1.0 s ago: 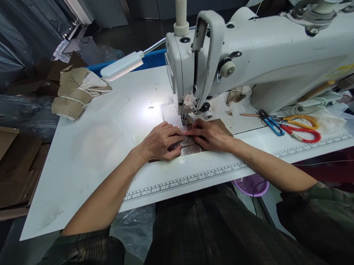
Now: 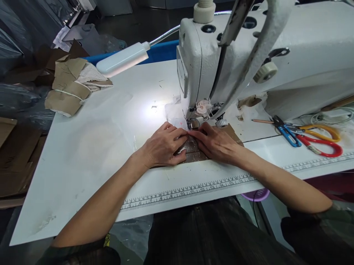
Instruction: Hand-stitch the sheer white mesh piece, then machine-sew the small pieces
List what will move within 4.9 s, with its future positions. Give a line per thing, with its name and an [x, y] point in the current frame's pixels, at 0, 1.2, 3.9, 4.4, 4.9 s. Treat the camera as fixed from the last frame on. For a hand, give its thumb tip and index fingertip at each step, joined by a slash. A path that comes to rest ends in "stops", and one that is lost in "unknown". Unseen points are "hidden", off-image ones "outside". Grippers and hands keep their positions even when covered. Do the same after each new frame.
sheer white mesh piece: [189, 144] [179, 130] hidden hidden hidden
left hand: [186, 150]/[187, 143] [189, 145]/[187, 129] unknown
right hand: [199, 140]/[189, 135] [206, 123]/[202, 129] [239, 174]/[225, 169] [191, 163]/[187, 165] [175, 199]/[177, 190]

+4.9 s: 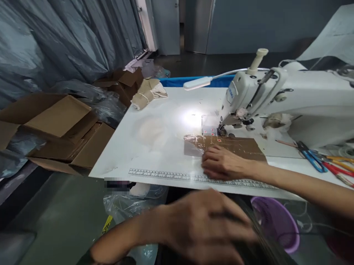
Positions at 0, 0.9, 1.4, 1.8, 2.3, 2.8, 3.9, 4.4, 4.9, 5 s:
sheer white mesh piece: hidden [198, 128] [188, 118] [191, 126] [207, 143] [211, 143] [215, 148] [210, 145] [206, 140] [208, 140]
right hand: [205, 174]/[204, 173] [202, 127]/[201, 126] [193, 116]/[195, 115] [194, 120]/[194, 122] [231, 141]/[225, 143] [206, 153]/[203, 142] [223, 141]/[218, 141] [223, 139]/[219, 140] stops

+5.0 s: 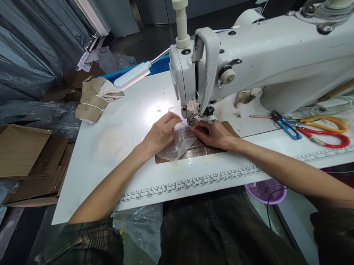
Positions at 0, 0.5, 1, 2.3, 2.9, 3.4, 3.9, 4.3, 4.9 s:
sheer white mesh piece: [178, 141] [185, 143] [187, 148] [192, 142] [192, 143] [191, 148] [187, 145] stops
left hand: [176, 126]/[183, 124] [197, 163]/[189, 132] [190, 144]/[192, 136] [187, 145]/[190, 146] [187, 147]/[189, 147] [188, 148]/[189, 148] [185, 141]/[187, 138] [187, 143]/[189, 135] [188, 146]/[189, 136]
right hand: [194, 132]/[193, 134] [197, 143]/[198, 136] [196, 147]/[192, 146] [198, 140]/[189, 137] [199, 140]/[189, 137] [201, 149]/[191, 146] stops

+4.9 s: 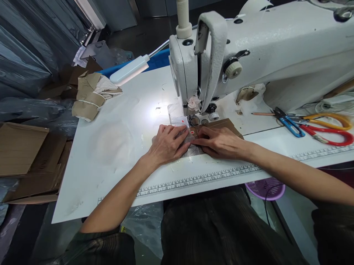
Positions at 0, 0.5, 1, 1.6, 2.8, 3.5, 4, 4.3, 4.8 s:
sheer white mesh piece: [189, 142] [186, 135] [187, 136] [186, 135] [191, 141] [191, 141] [190, 138] [188, 138] [186, 134]
left hand: [188, 144]/[190, 134] [186, 134]/[188, 124] [186, 137]/[189, 127] [187, 136]/[190, 126] [188, 143]/[190, 142] [188, 145]/[189, 143] [187, 143]/[188, 141] [188, 143]/[189, 136] [188, 140]/[189, 132]
right hand: [202, 146]/[191, 142] [200, 140]/[193, 135] [200, 140]/[192, 137] [199, 140]/[191, 136] [200, 140]/[191, 135] [200, 140]/[190, 134] [200, 139]/[190, 130] stops

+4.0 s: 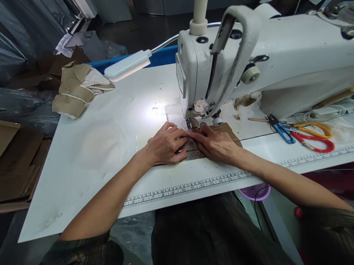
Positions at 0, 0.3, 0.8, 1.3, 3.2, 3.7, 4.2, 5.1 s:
sheer white mesh piece: [189, 142] [187, 141] [185, 137] [181, 132] hidden hidden hidden hidden
sheer white mesh piece: hidden hidden hidden hidden hidden [105, 159] [167, 154] [147, 119]
left hand: [187, 147]/[187, 145] [187, 147]/[188, 140] [188, 144]/[188, 136] [190, 143]/[187, 131] [134, 112]/[139, 106] [108, 161]/[108, 162] [178, 168]/[179, 166] [139, 112]/[137, 111]
right hand: [199, 143]/[189, 134] [199, 141]/[189, 133] [199, 140]/[190, 133] [205, 133]/[200, 134] unknown

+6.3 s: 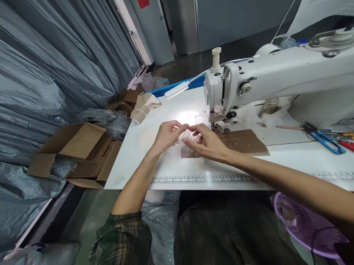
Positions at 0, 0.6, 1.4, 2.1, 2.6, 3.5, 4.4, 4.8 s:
sheer white mesh piece: [188, 138] [204, 145] [204, 138] [209, 145] [213, 141] [214, 143] [210, 143] [210, 143]
left hand: [191, 125]/[184, 133] [203, 139]/[201, 135] [197, 116]/[202, 116] [212, 141]/[214, 137] [210, 140]/[212, 141] [209, 143]/[212, 145] [208, 138]/[210, 137] [210, 141]/[212, 137]
right hand: [184, 142]/[187, 133] [221, 150]/[215, 151] [220, 133]/[222, 137] [217, 142]/[212, 140] [220, 139]/[211, 136] [221, 141]/[212, 137] [222, 146]/[213, 145] [221, 146]/[213, 144]

